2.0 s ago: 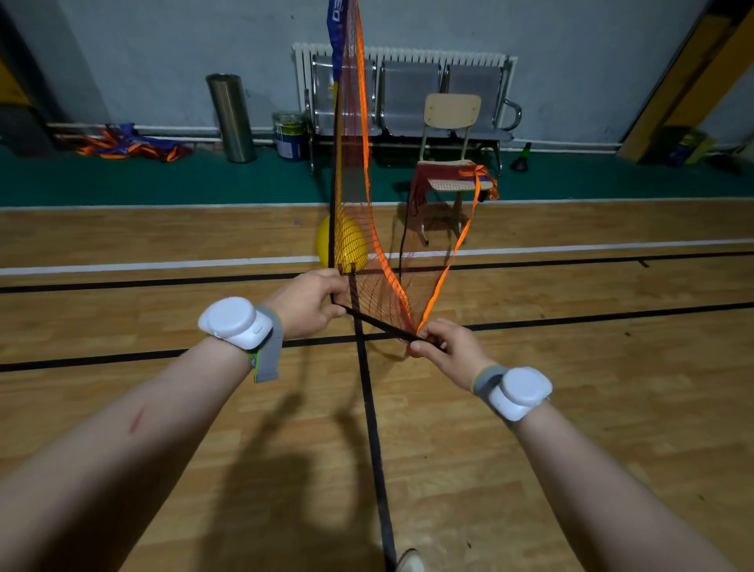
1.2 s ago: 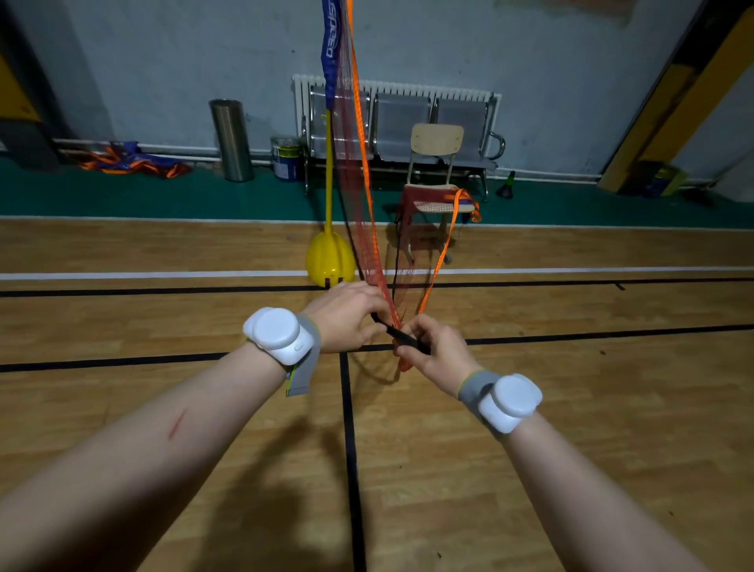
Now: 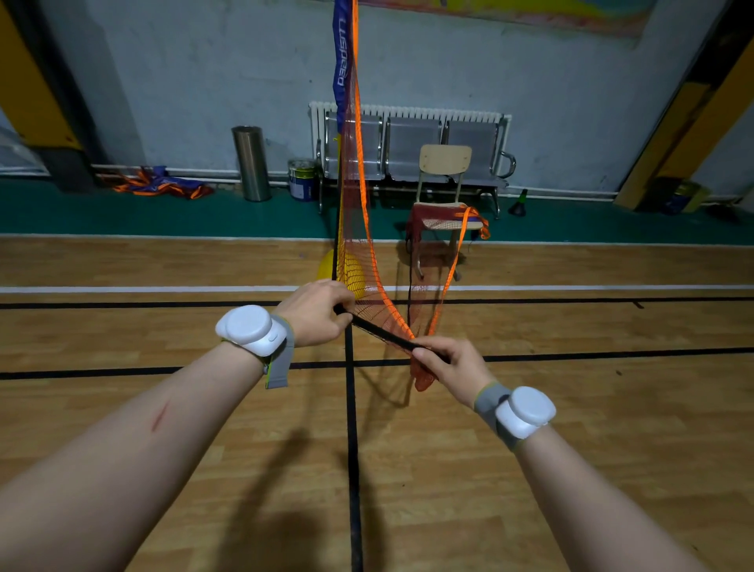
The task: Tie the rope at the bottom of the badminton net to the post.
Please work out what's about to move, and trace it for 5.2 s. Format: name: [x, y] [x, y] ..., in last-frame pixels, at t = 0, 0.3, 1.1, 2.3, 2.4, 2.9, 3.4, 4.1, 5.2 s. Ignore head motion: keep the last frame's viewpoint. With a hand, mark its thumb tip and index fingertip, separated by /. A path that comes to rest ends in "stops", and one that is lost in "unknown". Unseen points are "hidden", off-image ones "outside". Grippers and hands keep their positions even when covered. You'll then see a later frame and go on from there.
red badminton net with orange and black trim: [375, 307] [391, 321] [388, 351] [309, 408] [311, 410] [382, 406] [366, 426] [319, 487] outside
left hand: [350, 313]/[350, 313] [367, 340]/[376, 336] [393, 399]/[391, 395] [282, 410]/[284, 408] [289, 409]/[293, 407] [406, 496]/[428, 478] [383, 500]/[384, 491] [286, 515]/[293, 507] outside
right hand: [412, 350]/[401, 345] [413, 367]/[402, 360] [413, 430]/[426, 433] [362, 478]/[367, 500] [361, 483]/[362, 502] [417, 516]/[409, 496] [406, 537]/[425, 547] outside outside

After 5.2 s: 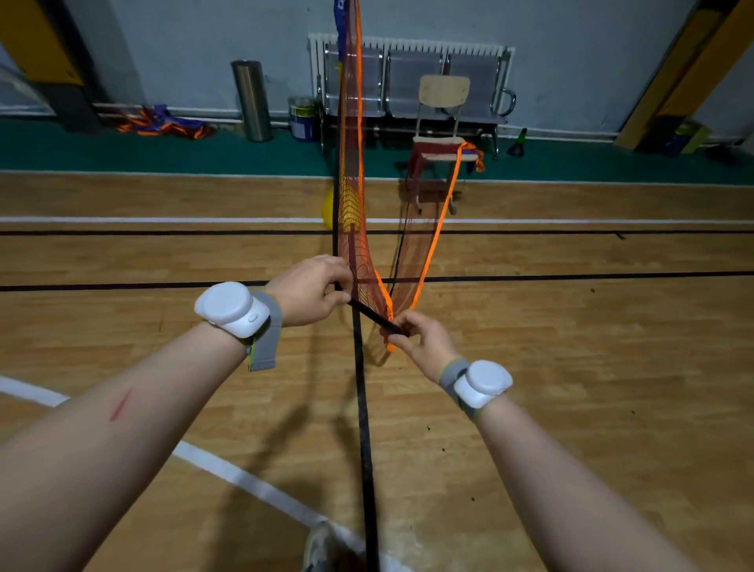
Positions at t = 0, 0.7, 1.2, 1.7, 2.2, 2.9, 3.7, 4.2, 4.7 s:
red badminton net with orange and black trim: [370, 290] [423, 306] [427, 313] [385, 368] [370, 402] [340, 419] [357, 438] [357, 428] [382, 466]
left hand: [349, 291]/[346, 293] [405, 317]/[411, 311] [437, 358]/[434, 352] [370, 377]/[368, 376] [341, 430]/[364, 400] [335, 485]/[334, 484] [336, 511]/[365, 506] [363, 504]/[359, 507] [366, 514]/[371, 515]
right hand: [390, 338]/[393, 333] [432, 351]/[420, 344] [448, 382]/[462, 378] [414, 421]/[427, 434] [372, 486]/[366, 461] [363, 512]/[363, 508] [354, 526]/[351, 508] [382, 544]/[401, 545] [429, 564]/[432, 567]

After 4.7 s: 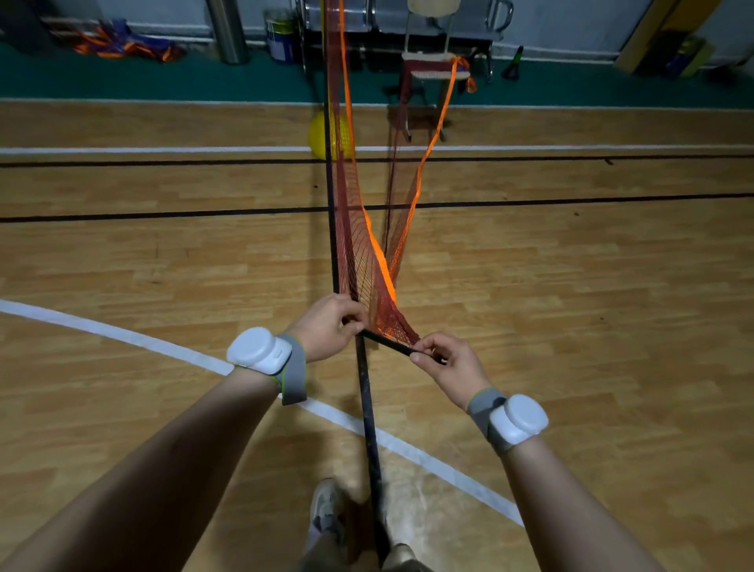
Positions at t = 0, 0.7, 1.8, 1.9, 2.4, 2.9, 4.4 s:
red badminton net with orange and black trim: [372, 288] [423, 322] [398, 364] [392, 375] [327, 403] [327, 449] outside
left hand: [360, 322]/[364, 326] [417, 383]/[424, 389] [391, 430]/[409, 430] [383, 440]/[402, 437] [313, 466]/[322, 475] [284, 470]/[294, 478] outside
right hand: [410, 355]/[412, 354] [439, 405]/[448, 400] [410, 460]/[403, 439] [404, 468]/[397, 443] [363, 505]/[377, 514] [354, 550]/[356, 559] outside

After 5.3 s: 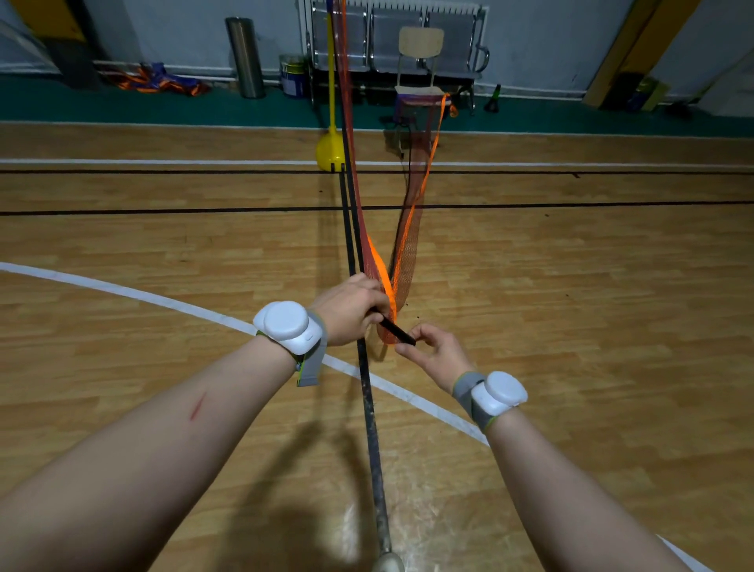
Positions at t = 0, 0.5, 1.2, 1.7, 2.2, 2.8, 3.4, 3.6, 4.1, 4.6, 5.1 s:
red badminton net with orange and black trim: [373, 267] [350, 300] [366, 314] [367, 309] [395, 350] [439, 381] [412, 423] [393, 444] [379, 504] [336, 518] outside
left hand: [383, 314]/[385, 313] [338, 320]/[343, 318] [366, 370]/[384, 363] [365, 363]/[368, 362] [366, 370]/[371, 367] [444, 451]/[456, 433] [378, 458]/[379, 447] [349, 466]/[350, 458] outside/[399, 566] outside outside
right hand: [394, 348]/[407, 348] [378, 368]/[383, 377] [386, 391]/[380, 374] [394, 399]/[404, 397] [425, 429]/[413, 417] [473, 473]/[480, 468] [454, 513]/[475, 535] [434, 544]/[444, 555] outside outside outside

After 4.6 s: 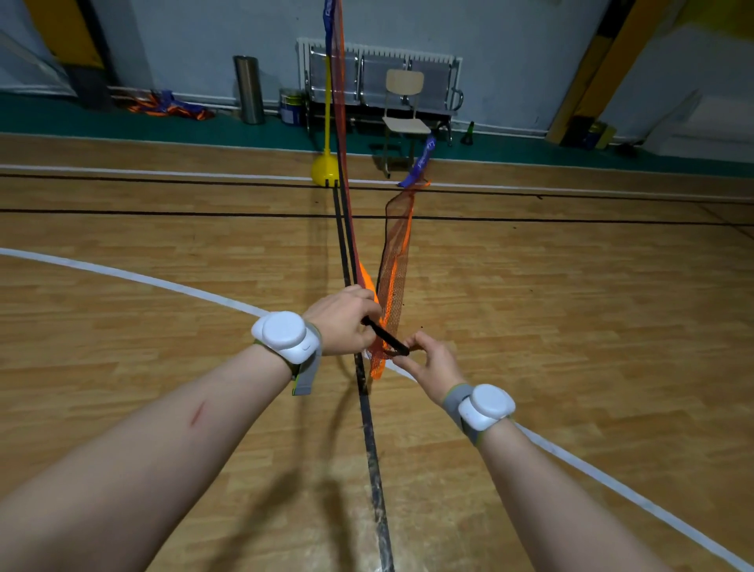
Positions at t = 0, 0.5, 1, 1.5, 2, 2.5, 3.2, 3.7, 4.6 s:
red badminton net with orange and black trim: [365, 278] [366, 307] [432, 339] [441, 347] [455, 369] [490, 406] [461, 446] [433, 480] [472, 539]
left hand: [370, 324]/[374, 321] [346, 318]/[353, 308] [414, 364]/[431, 337] [455, 396]/[451, 393] [453, 386]/[451, 378] [470, 417]/[471, 398] [454, 483]/[446, 470] [413, 486]/[407, 471] [434, 504]/[442, 489]
right hand: [395, 359]/[403, 356] [408, 369]/[407, 375] [449, 395]/[438, 382] [456, 432]/[468, 429] [481, 442]/[496, 444] [510, 476]/[494, 453] [482, 515]/[478, 505] [463, 555]/[470, 555] outside

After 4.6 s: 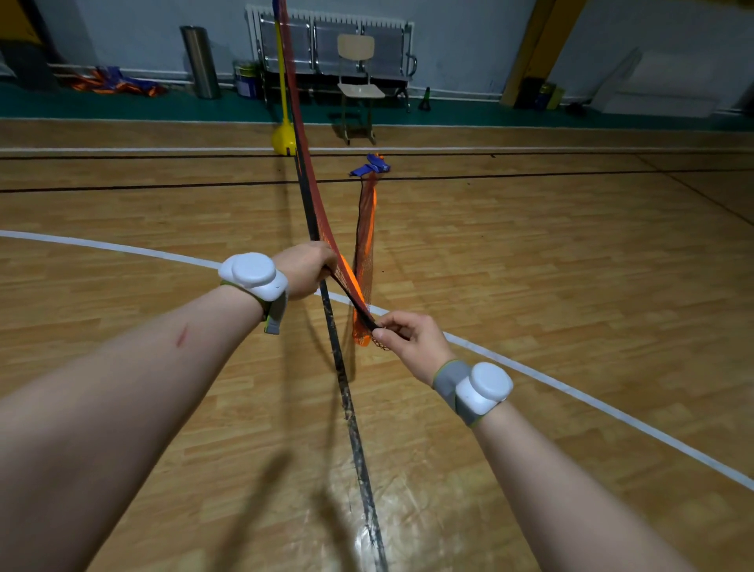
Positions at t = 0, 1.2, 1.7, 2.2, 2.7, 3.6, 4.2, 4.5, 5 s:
red badminton net with orange and black trim: [349, 281] [383, 295] [418, 334] [425, 336] [391, 348] [392, 377] [447, 432] [459, 442] [449, 442]
left hand: [328, 270]/[337, 268] [377, 315]/[370, 317] [392, 345]/[408, 334] [443, 381]/[436, 371] [398, 373]/[394, 367] [414, 435]/[431, 435] [446, 456]/[440, 445] [452, 458]/[447, 445] [433, 457]/[432, 444]
right hand: [375, 331]/[371, 330] [409, 357]/[415, 361] [427, 382]/[414, 371] [449, 412]/[459, 404] [426, 421]/[431, 419] [439, 468]/[427, 454] [468, 501]/[480, 509] [483, 501]/[486, 499] [493, 513]/[503, 530]

